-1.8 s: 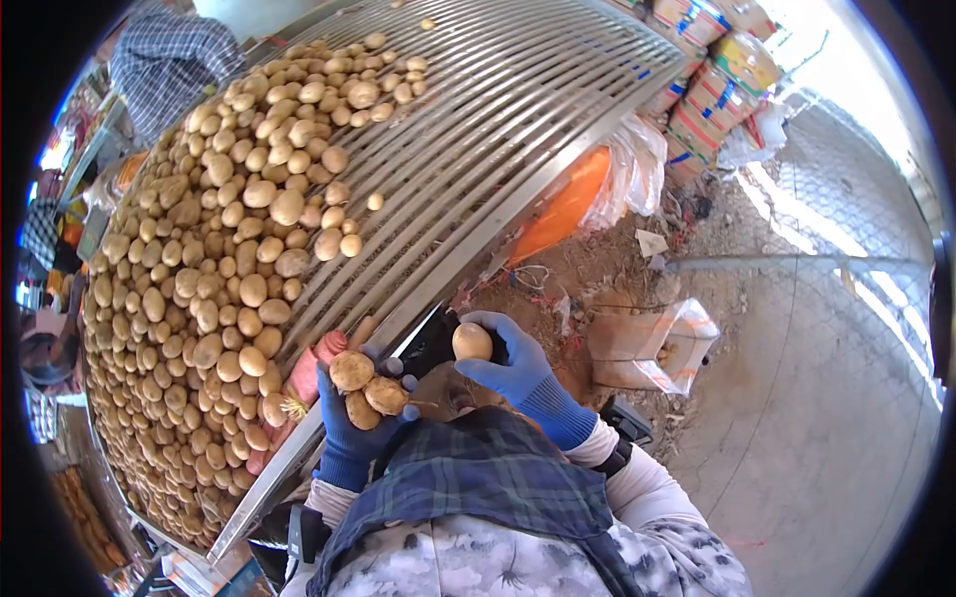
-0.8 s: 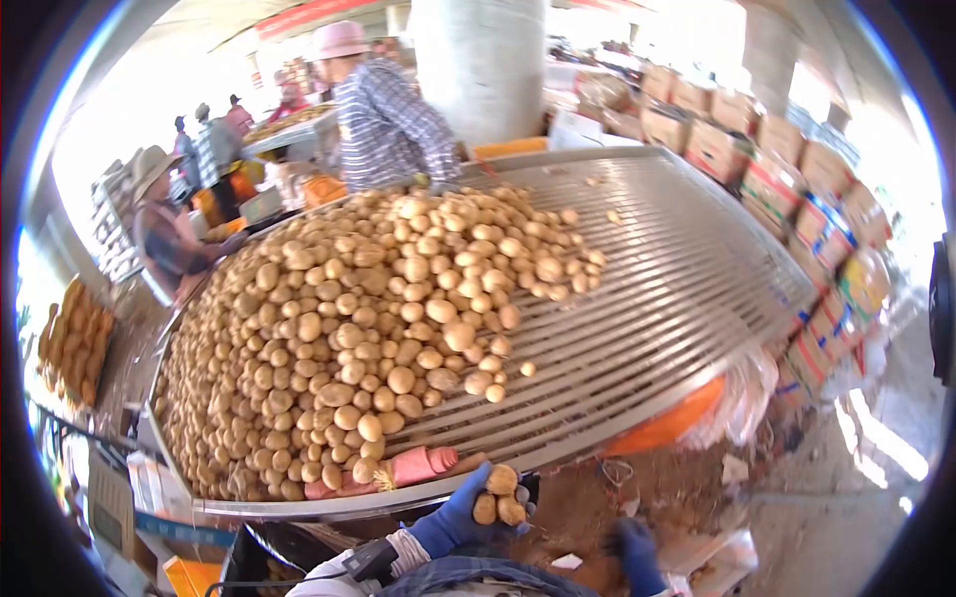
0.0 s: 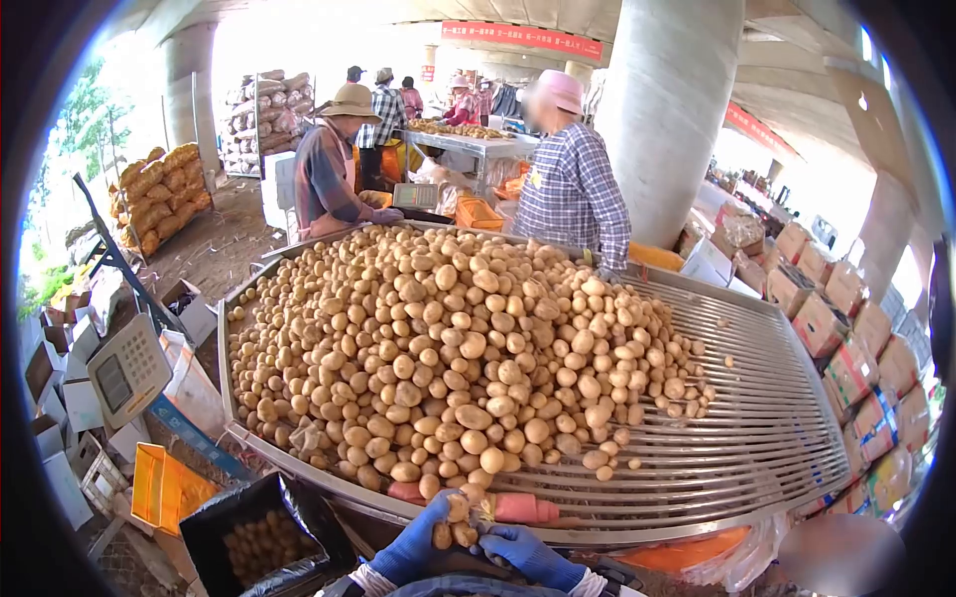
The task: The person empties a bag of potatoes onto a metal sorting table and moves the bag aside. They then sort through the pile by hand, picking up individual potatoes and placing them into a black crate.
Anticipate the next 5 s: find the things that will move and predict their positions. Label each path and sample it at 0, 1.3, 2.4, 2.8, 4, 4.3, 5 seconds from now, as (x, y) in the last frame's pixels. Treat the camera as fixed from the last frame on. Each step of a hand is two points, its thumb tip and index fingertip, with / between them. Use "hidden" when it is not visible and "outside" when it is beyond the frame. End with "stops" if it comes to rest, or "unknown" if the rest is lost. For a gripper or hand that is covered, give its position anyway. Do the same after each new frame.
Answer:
handful of three potatoes: (456, 522) outside outside outside outside outside hidden
left hand: (446, 497)/(470, 510) outside outside outside outside outside outside
right hand: (482, 537)/(473, 548) (390, 531)/(386, 530) (388, 532)/(387, 531) (390, 533)/(388, 532) (386, 541)/(382, 535) stops

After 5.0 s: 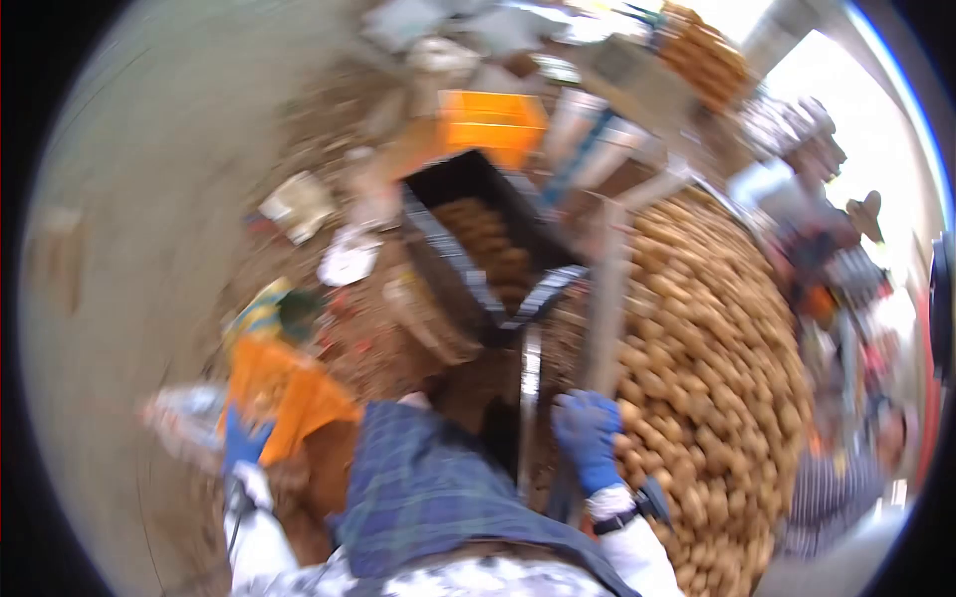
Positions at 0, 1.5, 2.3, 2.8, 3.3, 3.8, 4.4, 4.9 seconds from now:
crumpled brown paper scrap: hidden (646, 308) (369, 184) hidden hidden hidden hidden hidden
round potato: hidden hidden hidden (682, 300) (675, 318) (670, 287) (634, 279) (650, 261)
oval potato: hidden hidden hidden hidden hidden hidden (645, 241) (663, 252)
left hand: (248, 412)/(242, 395) (650, 300)/(651, 291) (358, 197)/(369, 201) (524, 214)/(535, 223) (632, 253)/(641, 272) (668, 273)/(673, 289) (645, 261)/(649, 269) (657, 230)/(668, 249)
right hand: (558, 409)/(562, 407) (616, 382)/(612, 377) (639, 368)/(634, 366) (674, 301)/(683, 298) (663, 317)/(674, 313) (676, 293)/(680, 281) (642, 263)/(643, 239) (684, 234)/(688, 230)

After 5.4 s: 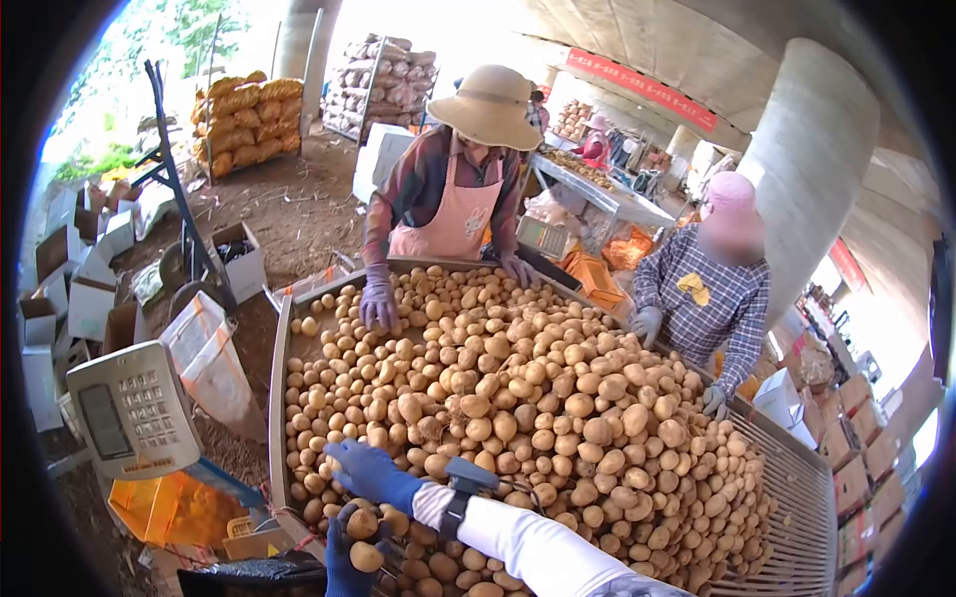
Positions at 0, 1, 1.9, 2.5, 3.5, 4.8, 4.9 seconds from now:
round potato: (366, 557) (361, 561) (366, 559) (362, 556) (394, 582) (390, 574) (391, 574)
oval potato: (361, 524) (338, 539) (339, 536) (336, 536) (378, 555) (367, 551) (366, 550)
round potato: (335, 463) (362, 529) (365, 526) (360, 525) (407, 555) (397, 546) (396, 545)
large oval potato: hidden hidden hidden hidden (465, 507) (381, 522) (380, 521)
left hand: (325, 519)/(353, 502) (312, 524)/(346, 522) (313, 519)/(351, 508) (308, 521)/(347, 508) (356, 539)/(400, 522) (337, 528)/(385, 507) (335, 529)/(389, 509)
right hand: (336, 473)/(327, 453) (485, 506)/(483, 485) (443, 481)/(451, 432) (461, 420)/(440, 384) (470, 512)/(464, 494) (488, 442)/(492, 430) (479, 453)/(480, 438)

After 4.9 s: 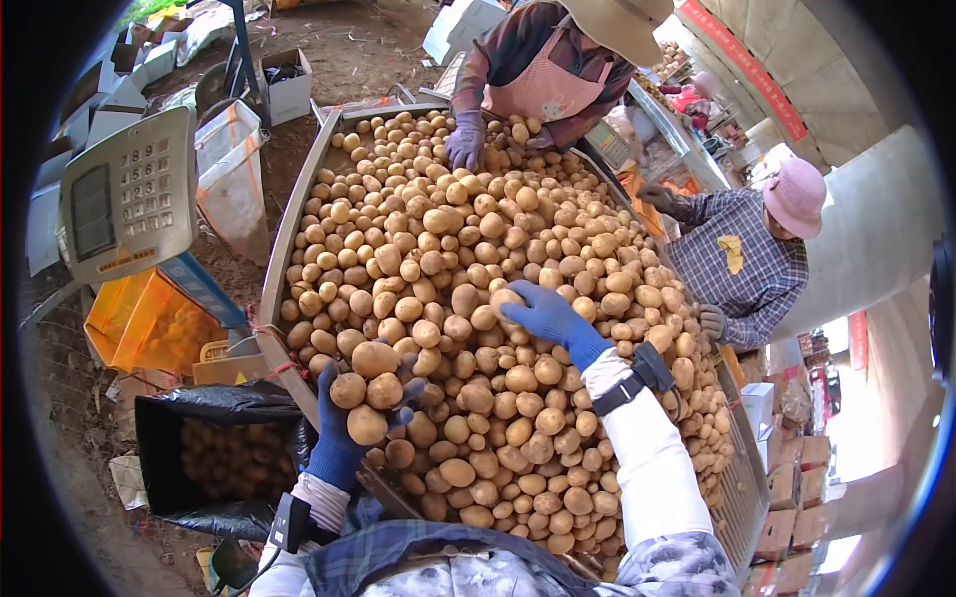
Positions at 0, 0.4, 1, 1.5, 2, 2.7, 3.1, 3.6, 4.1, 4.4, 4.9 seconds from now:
round potato: (367, 425) (367, 421) (316, 463) (102, 325) hidden hidden hidden hidden hidden hidden hidden
oval potato: (348, 390) (347, 388) (291, 431) (87, 321) hidden hidden hidden hidden hidden hidden hidden
round potato: (384, 391) (386, 387) (323, 426) (99, 303) hidden hidden hidden hidden hidden hidden hidden
large oval potato: (375, 358) (371, 358) (307, 396) (84, 310) hidden hidden hidden hidden hidden hidden hidden
oval potato: (506, 304) (443, 357) (349, 407) (101, 289) hidden hidden hidden hidden hidden hidden hidden
round potato: hidden hidden hidden hidden hidden hidden hidden (399, 470) (386, 504) (368, 491) (383, 441)
oval potato: hidden hidden hidden hidden hidden hidden hidden hidden (420, 508) (402, 503) (407, 464)
left hand: (320, 358)/(389, 346) (322, 355)/(393, 344) (266, 408)/(310, 383) (77, 343)/(106, 309) (239, 415)/(268, 409) (306, 483)/(334, 483) (309, 499)/(339, 498) (307, 499)/(334, 496) (339, 488)/(394, 477) (343, 456)/(391, 463) (360, 406)/(407, 418)
right hand: (502, 313)/(506, 298) (447, 364)/(440, 336) (444, 434)/(436, 402) (428, 451)/(417, 426) (496, 429)/(488, 411) (434, 456)/(437, 435) (425, 451)/(417, 427) (404, 488)/(395, 462) (400, 525)/(393, 476) (528, 460)/(546, 416) (498, 394)/(519, 352)

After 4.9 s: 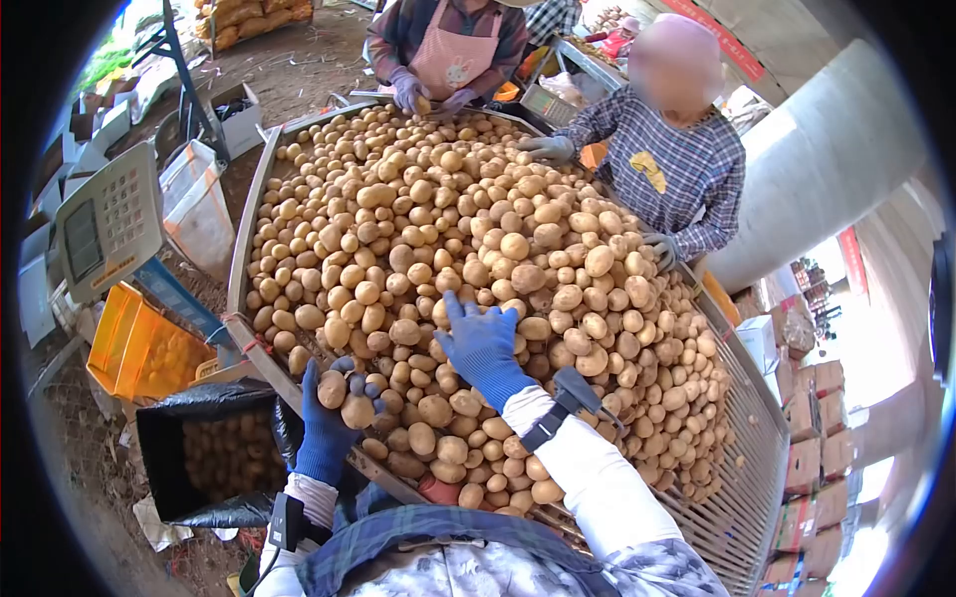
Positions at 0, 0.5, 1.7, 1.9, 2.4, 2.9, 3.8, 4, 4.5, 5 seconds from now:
round potato: (332, 390) (330, 390) (330, 386) (330, 387) (332, 389) (370, 417) (399, 422) (391, 420) (396, 431) (373, 424)
oval potato: (357, 410) (356, 410) (357, 406) (356, 406) (358, 408) (392, 447) (414, 458) (408, 456) (403, 460) (398, 454)
dirt-covered potato: hidden hidden (471, 321) (474, 326) (466, 326) (397, 383) (420, 393) (413, 385) (421, 388) (398, 383)
left hand: (308, 359)/(349, 363) (305, 361)/(346, 361) (305, 360)/(345, 351) (305, 361)/(345, 353) (308, 362)/(346, 354) (365, 384)/(409, 388) (399, 385)/(425, 387) (403, 397)/(417, 388) (413, 406)/(424, 398) (377, 388)/(411, 390)
right hand: (440, 336)/(453, 292) (391, 339)/(396, 290) (474, 330)/(464, 299) (467, 341)/(465, 309) (451, 333)/(453, 316) (381, 404)/(385, 353) (411, 364)/(422, 364) (414, 346)/(417, 349) (402, 383)/(424, 376) (419, 354)/(423, 337)

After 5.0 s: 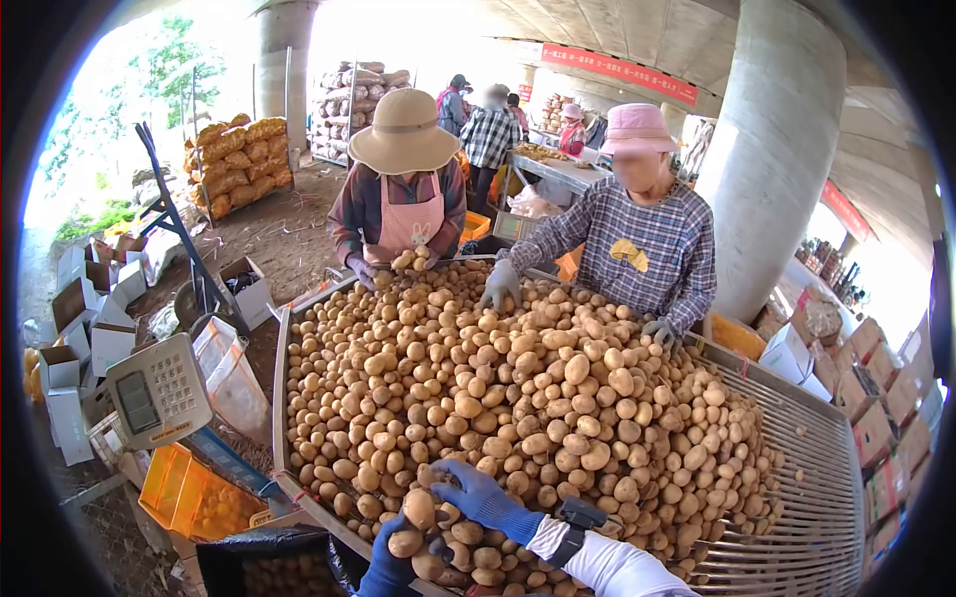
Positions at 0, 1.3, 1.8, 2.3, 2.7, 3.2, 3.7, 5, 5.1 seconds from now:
round potato: (405, 542) (325, 565) (312, 594) (270, 592) (138, 489) hidden hidden hidden hidden
oval potato: (429, 563) (353, 578) outside outside (141, 481) hidden hidden hidden hidden
dirt-covered potato: (420, 509) (316, 537) (303, 575) (261, 576) (134, 478) hidden hidden hidden hidden
small yellowish potato: hidden hidden hidden hidden hidden hidden (469, 488) (352, 568) (346, 570)
left hand: (402, 515)/(432, 513) (293, 546)/(325, 530) (285, 582)/(314, 570) (243, 579)/(264, 569) (154, 507)/(181, 502) (310, 528)/(334, 524) (330, 519)/(353, 515) (338, 547)/(355, 546) (336, 550)/(347, 548)
right hand: (432, 485)/(434, 472) (414, 561)/(409, 562) (404, 590)/(402, 589) (400, 587)/(397, 585) (396, 583)/(395, 581) (401, 575)/(403, 572) (474, 486)/(476, 477) (385, 527)/(385, 513) (382, 515)/(382, 502)

